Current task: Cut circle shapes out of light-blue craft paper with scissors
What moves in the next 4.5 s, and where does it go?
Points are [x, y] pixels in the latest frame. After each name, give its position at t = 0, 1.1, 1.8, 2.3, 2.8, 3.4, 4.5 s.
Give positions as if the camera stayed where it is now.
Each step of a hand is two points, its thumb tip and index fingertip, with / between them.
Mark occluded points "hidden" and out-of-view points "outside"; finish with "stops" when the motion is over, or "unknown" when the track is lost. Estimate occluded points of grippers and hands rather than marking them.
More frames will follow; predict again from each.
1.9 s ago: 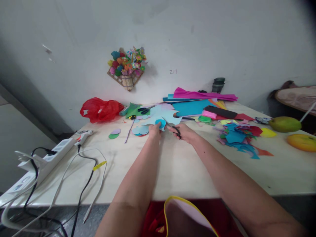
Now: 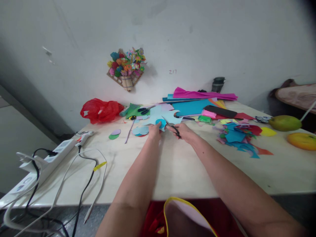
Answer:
light-blue paper sheet: [162, 114] [164, 115] [165, 116] [165, 116] [165, 117] [167, 117] [168, 119]

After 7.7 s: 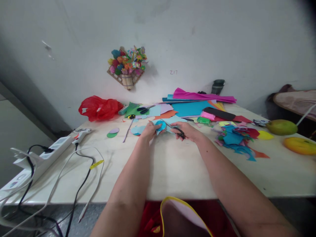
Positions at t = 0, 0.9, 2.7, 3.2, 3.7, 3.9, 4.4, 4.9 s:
black-handled scissors: [177, 130] [177, 131] [182, 121] [176, 123] [173, 121] [173, 121] [174, 120] [177, 121]
light-blue paper sheet: hidden [171, 123] hidden [165, 117] [165, 115] [165, 115] [167, 113] [164, 116]
right hand: [169, 129]/[170, 127] [169, 130]/[175, 134] [177, 126]/[178, 123] [169, 128]/[172, 123] [169, 128]/[169, 121] [170, 127]/[169, 120] [170, 125]/[170, 118] [169, 122]/[173, 121]

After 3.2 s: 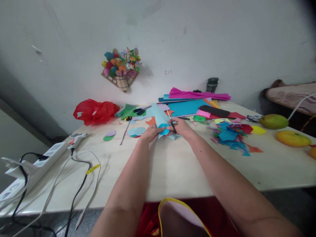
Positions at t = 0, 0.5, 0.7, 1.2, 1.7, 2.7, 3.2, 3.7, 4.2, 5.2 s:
black-handled scissors: [172, 123] [169, 121] [169, 121] [170, 119] [173, 120] [182, 130] [181, 130] [176, 128] stops
light-blue paper sheet: [160, 117] [160, 116] [161, 115] [163, 113] [160, 117] [166, 123] [166, 123] [166, 120] stops
right hand: [166, 129]/[168, 123] [166, 128]/[165, 121] [166, 127]/[165, 120] [167, 125]/[166, 118] [165, 122]/[169, 121] [177, 131]/[181, 134] [174, 131]/[178, 135] [170, 129]/[175, 133] [167, 128]/[171, 132] [167, 131]/[174, 132]

